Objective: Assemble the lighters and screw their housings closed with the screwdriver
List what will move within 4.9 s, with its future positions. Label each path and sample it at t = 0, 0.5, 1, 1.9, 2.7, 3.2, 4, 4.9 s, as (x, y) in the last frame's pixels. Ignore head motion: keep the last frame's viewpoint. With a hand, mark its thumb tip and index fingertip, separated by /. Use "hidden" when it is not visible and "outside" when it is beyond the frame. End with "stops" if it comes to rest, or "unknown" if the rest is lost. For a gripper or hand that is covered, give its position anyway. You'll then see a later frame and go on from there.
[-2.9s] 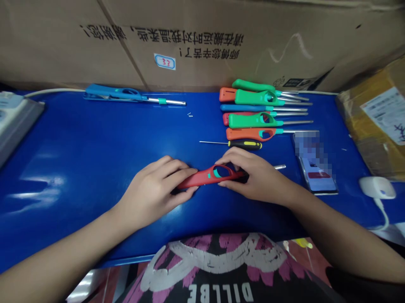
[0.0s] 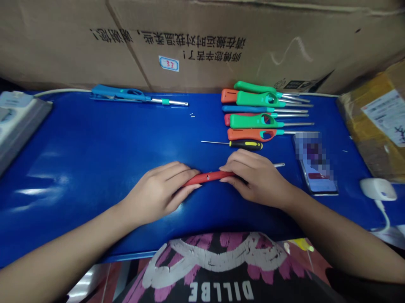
red utility lighter: (218, 176) (218, 170) (215, 174) (215, 177) (213, 174) (214, 165) (220, 169) (220, 173)
left hand: (196, 188)/(201, 176) (190, 182)/(196, 171) (195, 168)/(200, 172) (200, 189)/(208, 176) (187, 182)/(196, 170) (184, 164)/(190, 154) (193, 178)/(197, 168) (198, 184)/(204, 170)
right hand: (222, 180)/(221, 174) (224, 174)/(224, 165) (220, 184)/(214, 164) (220, 183)/(214, 173) (224, 179)/(225, 171) (229, 172)/(230, 171) (218, 183)/(214, 159) (218, 180)/(218, 173)

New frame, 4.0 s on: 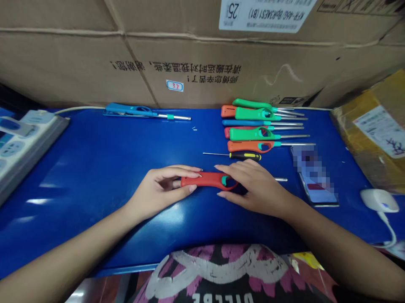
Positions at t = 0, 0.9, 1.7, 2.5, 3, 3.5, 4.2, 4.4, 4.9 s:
black and yellow screwdriver: (235, 155) (235, 155) (232, 156) (218, 150) (219, 149) (223, 146) (233, 165) (226, 166) (227, 156)
left hand: (196, 188)/(200, 179) (200, 195)/(206, 181) (192, 188)/(199, 176) (187, 197)/(196, 184) (187, 196)/(196, 184) (188, 195)/(197, 182) (197, 196)/(202, 178) (192, 185)/(199, 181) (189, 169)/(192, 169)
right hand: (219, 193)/(215, 170) (219, 191)/(219, 183) (242, 163)/(240, 160) (221, 157)/(222, 154) (224, 155)/(223, 151) (231, 152)/(231, 149) (244, 147)/(240, 156) (236, 148)/(234, 157) (237, 143)/(235, 151)

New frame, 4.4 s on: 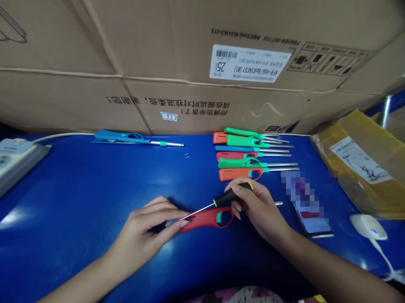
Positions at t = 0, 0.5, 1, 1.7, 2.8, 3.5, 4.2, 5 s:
black and yellow screwdriver: (221, 200) (221, 188) (221, 188) (219, 193) (205, 210) (184, 221) (184, 222) (184, 226)
left hand: (186, 222)/(194, 219) (183, 204)/(186, 202) (181, 204)/(184, 203) (182, 209)/(186, 201) (180, 218)/(188, 213) (183, 231)/(191, 211) (184, 231)/(190, 213) (184, 233)/(189, 217)
right hand: (230, 182)/(228, 189) (231, 175)/(229, 182) (232, 176)/(228, 182) (230, 179)/(227, 186) (202, 201)/(205, 202) (170, 209)/(182, 223) (167, 214)/(182, 223) (161, 221)/(182, 227)

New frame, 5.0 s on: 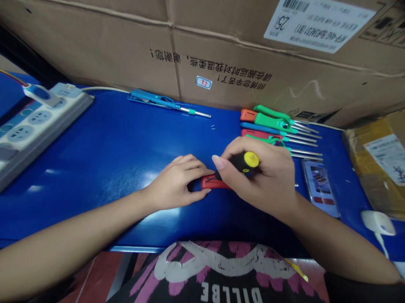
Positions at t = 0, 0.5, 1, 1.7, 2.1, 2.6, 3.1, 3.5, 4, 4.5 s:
red utility lighter: (225, 183) (216, 184) (223, 184) (231, 184) (231, 183) (224, 185) (228, 184) (225, 183) (219, 184) (218, 183)
black and yellow screwdriver: (232, 167) (223, 168) (219, 174) (221, 169) (225, 167) (233, 170) (227, 177) (228, 173) (225, 175) (224, 177)
right hand: (211, 161)/(225, 170) (205, 175)/(202, 146) (217, 181)/(191, 156) (228, 167)/(203, 153) (229, 167)/(206, 147) (216, 172)/(216, 158) (222, 186)/(217, 165) (227, 178)/(223, 166) (230, 185)/(208, 167) (235, 179)/(215, 169)

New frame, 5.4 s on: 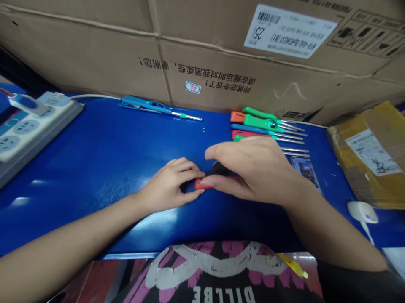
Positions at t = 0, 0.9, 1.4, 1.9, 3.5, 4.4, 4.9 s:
red utility lighter: (206, 184) (220, 183) (212, 184) (202, 184) (223, 183) (215, 185) (210, 186)
black and yellow screwdriver: (216, 170) (215, 171) (211, 170) (207, 178) (208, 180) (211, 174) (216, 181)
right hand: (211, 173)/(210, 164) (219, 174)/(206, 163) (215, 177)/(196, 158) (213, 181)/(189, 169) (201, 190)/(203, 175) (207, 192)/(195, 175) (234, 184)/(214, 177)

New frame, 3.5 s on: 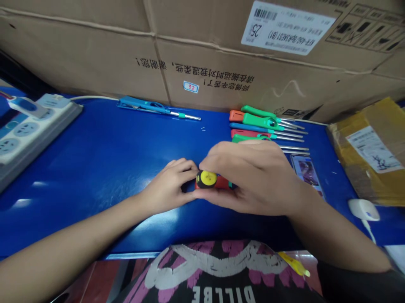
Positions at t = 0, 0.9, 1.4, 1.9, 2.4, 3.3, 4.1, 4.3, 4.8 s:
red utility lighter: (222, 182) (214, 184) (209, 185) (208, 182) (210, 179) (208, 182) (207, 182) (207, 185) (204, 172)
black and yellow screwdriver: (206, 179) (208, 174) (213, 180) (230, 160) (227, 163) (227, 163) (227, 163) (227, 163) hidden
right hand: (199, 190)/(201, 174) (204, 192)/(193, 174) (232, 183)/(211, 177) (241, 165)/(236, 159) (254, 184)/(251, 172) (237, 183)/(231, 181) (232, 185)/(231, 189) (230, 187)/(232, 190) (258, 149)/(248, 142)

